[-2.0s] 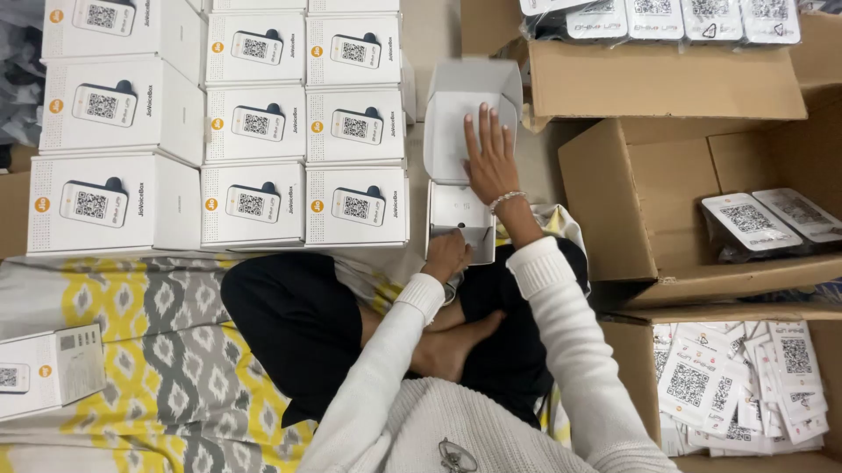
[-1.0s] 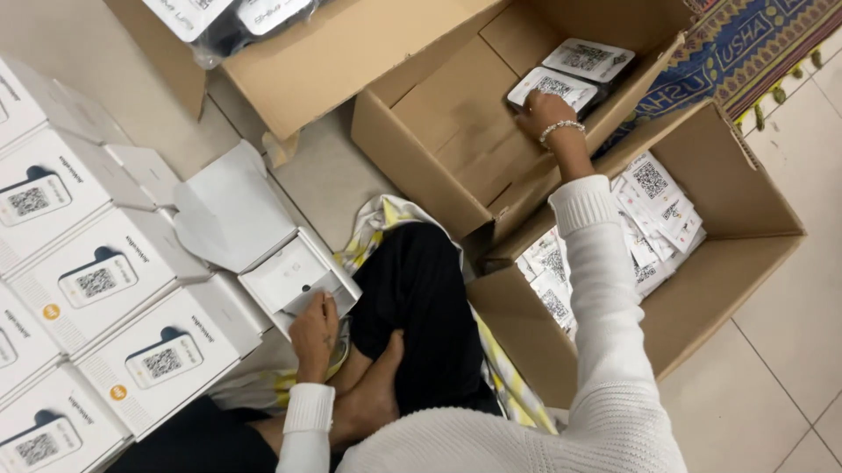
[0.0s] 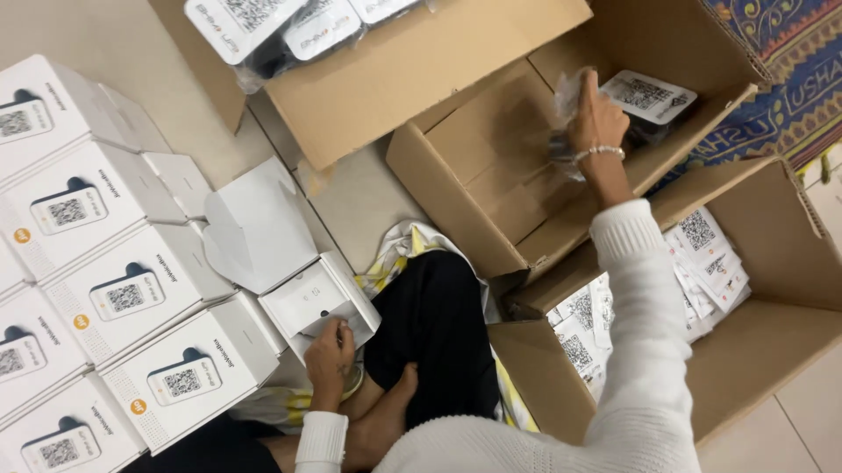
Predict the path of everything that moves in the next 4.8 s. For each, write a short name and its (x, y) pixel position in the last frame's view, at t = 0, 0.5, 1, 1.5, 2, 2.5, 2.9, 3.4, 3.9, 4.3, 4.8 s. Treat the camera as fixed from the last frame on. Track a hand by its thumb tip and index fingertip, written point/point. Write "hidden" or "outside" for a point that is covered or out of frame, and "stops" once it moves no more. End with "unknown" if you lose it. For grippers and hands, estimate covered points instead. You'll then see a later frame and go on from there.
white JioVoiceBox product box: (311, 300) (274, 312) stops
plastic-wrapped QR speaker device: (579, 121) (323, 351) (299, 425) (315, 371) (287, 349) (288, 333) (291, 323) stops
white QR code card: (609, 344) (609, 344) (609, 344) (609, 344) (609, 344) (609, 344) (609, 344) (606, 310) (614, 303) (612, 309) (543, 359)
left hand: (345, 325)/(344, 323) (366, 385)/(326, 376) (354, 423)/(294, 402) (272, 348)/(297, 347) (285, 341)/(264, 329) (310, 328)/(283, 307) (306, 325)/(279, 302) (354, 334)/(352, 311) (356, 331)/(357, 307) (354, 332)/(356, 308) (348, 345)/(348, 318)
right hand: (582, 114)/(587, 82) (354, 348)/(356, 336) (326, 419)/(333, 374) (335, 315)/(338, 297) (302, 299)/(310, 288) (297, 306)/(297, 300) (332, 344)/(327, 329) (591, 307)/(629, 298) (587, 320)/(644, 322) (598, 322)/(654, 336) (611, 334)/(614, 321)

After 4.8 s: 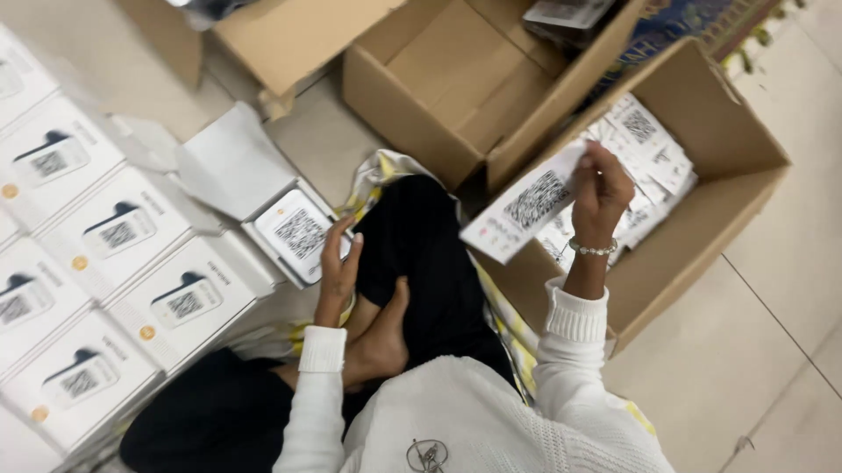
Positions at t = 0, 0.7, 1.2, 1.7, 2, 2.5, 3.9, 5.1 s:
white JioVoiceBox product box: (283, 221) (283, 221) (283, 221) (288, 196) (266, 196) (308, 218) (283, 210) (277, 188)
white QR code card: (531, 202) (297, 207) (306, 217) (304, 215) (304, 215) (304, 215) hidden hidden
left hand: (357, 236)/(353, 217) (319, 245)/(297, 233) (321, 259)/(298, 241) (233, 169)/(221, 164) (245, 195)/(225, 187) (310, 257)/(307, 258) (334, 242)/(313, 235) (226, 186)/(249, 186)
right hand: (585, 163)/(585, 149) (315, 237)/(298, 211) (315, 246)/(306, 223) (279, 127)/(279, 110) (278, 151)/(282, 135) (340, 199)/(336, 187) (282, 222)/(284, 215) (280, 134)/(296, 152)

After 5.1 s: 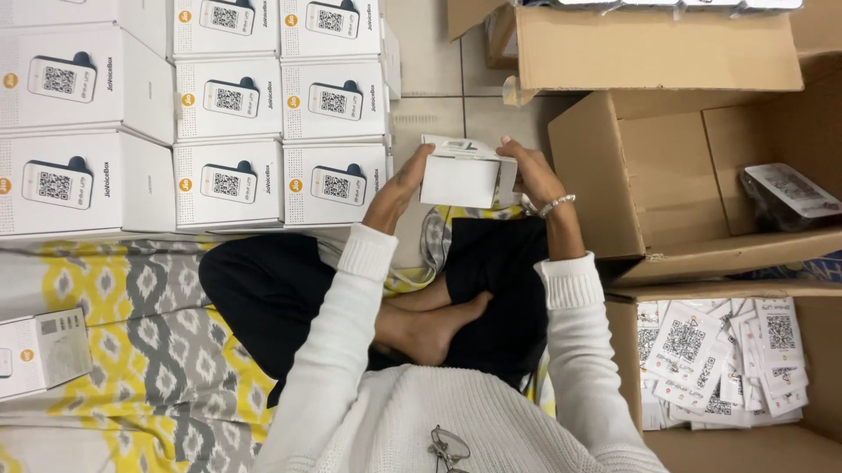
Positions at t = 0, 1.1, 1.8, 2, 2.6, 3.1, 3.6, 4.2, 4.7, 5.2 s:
white JioVoiceBox product box: (466, 175) (458, 136) (462, 147) (464, 165) (485, 216) (447, 135) outside outside stops
white JioVoiceBox product box: (41, 352) (41, 352) (41, 352) (41, 352) (41, 352) (41, 352) (41, 352) (41, 352) (41, 352) (44, 372)
left hand: (430, 144)/(432, 152) (425, 85)/(419, 101) (437, 139)/(432, 130) (434, 168)/(421, 155) (468, 239)/(461, 223) (336, 213)/(305, 180) (304, 225)/(265, 197) (291, 228)/(256, 208) (28, 404)/outside (83, 366)/outside
right hand: (509, 139)/(495, 156) (496, 96)/(502, 115) (476, 159)/(491, 139) (490, 177)/(499, 152) (517, 246)/(532, 244) (470, 179)/(455, 161) outside (227, 36)/(239, 3) (240, 403)/(202, 389) (240, 380)/(242, 371)

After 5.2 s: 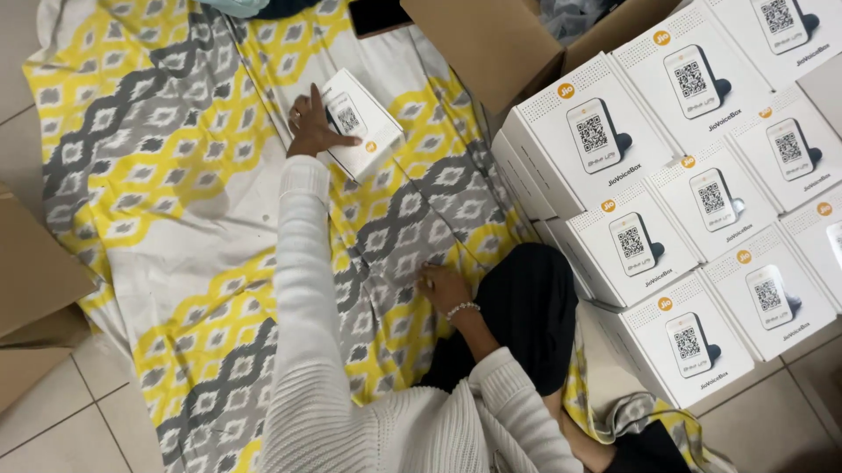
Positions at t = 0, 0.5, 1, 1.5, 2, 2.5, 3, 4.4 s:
white JioVoiceBox product box: (346, 125) (401, 269) (461, 262) (784, 436) (699, 383) (745, 417) (755, 415) (708, 386)
left hand: (358, 147)/(309, 85) (371, 269)/(367, 266) (419, 306)/(410, 259) (720, 463)/(693, 395) (651, 395)/(628, 381) (669, 455)/(682, 447) (684, 430)/(710, 430) (650, 434)/(669, 398)
right hand: (417, 283)/(420, 276) (433, 264)/(438, 264) (532, 320)/(562, 274) outside (700, 424)/(747, 429) outside outside (783, 433)/(776, 412)

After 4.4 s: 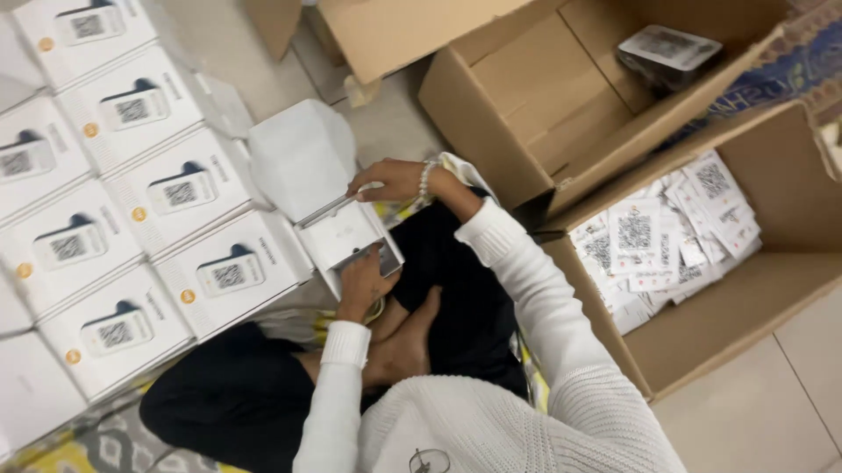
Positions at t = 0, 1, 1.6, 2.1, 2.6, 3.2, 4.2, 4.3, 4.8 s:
white JioVoiceBox product box: (342, 230) (343, 274) (330, 237) stops
plastic-wrapped QR speaker device: (668, 55) (684, 60) (506, 168) (360, 308) (370, 331) (374, 323) (346, 247) (349, 244) (346, 251)
left hand: (401, 271)/(373, 243) (404, 311)/(382, 289) (439, 274)/(418, 241) (368, 299)/(371, 295) (382, 371)/(313, 318) (365, 324)/(369, 318) (308, 231)/(321, 247) (310, 227)/(323, 244) (314, 239)/(310, 237)
right hand: (362, 196)/(353, 189) (632, 53)/(641, 39) (509, 196)/(552, 174) (388, 357)/(409, 318) (415, 315)/(403, 305) (411, 341)/(386, 323) (354, 222)/(367, 233) (354, 217)/(376, 224) (346, 221)/(369, 221)

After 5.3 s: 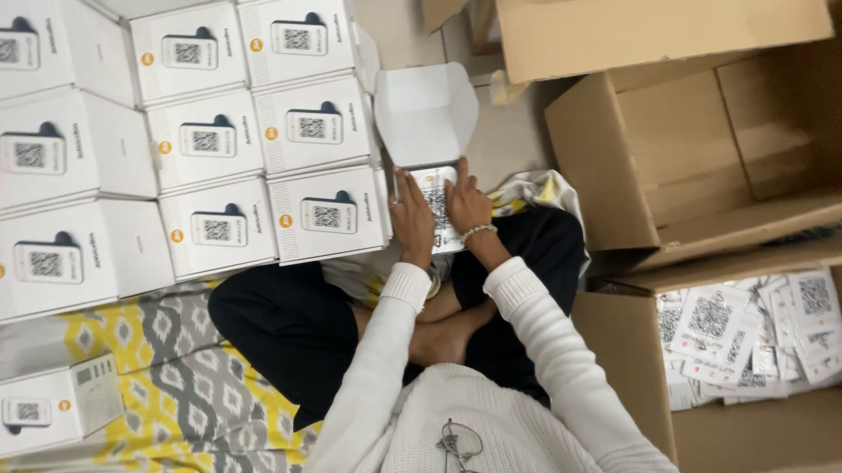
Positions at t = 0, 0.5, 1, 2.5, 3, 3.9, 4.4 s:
white JioVoiceBox product box: (429, 181) (429, 181) (429, 181) (429, 181) (415, 196) (430, 212) (439, 201)
plastic-wrapped QR speaker device: (432, 208) (412, 207) (412, 207) hidden hidden hidden hidden
white QR code card: (708, 318) (708, 318) (709, 317) (372, 232) (368, 285) stops
left hand: (416, 194)/(405, 169) (510, 257)/(540, 242) (537, 280)/(564, 267) (397, 260)/(380, 239) (404, 169)/(375, 147) (399, 245)/(396, 236) (408, 242)/(403, 220)
right hand: (445, 182)/(464, 156) (699, 279)/(704, 269) (679, 315)/(721, 334) (398, 246)/(404, 210) (451, 132)/(474, 124) (461, 216)/(463, 214) (468, 218)/(470, 216)

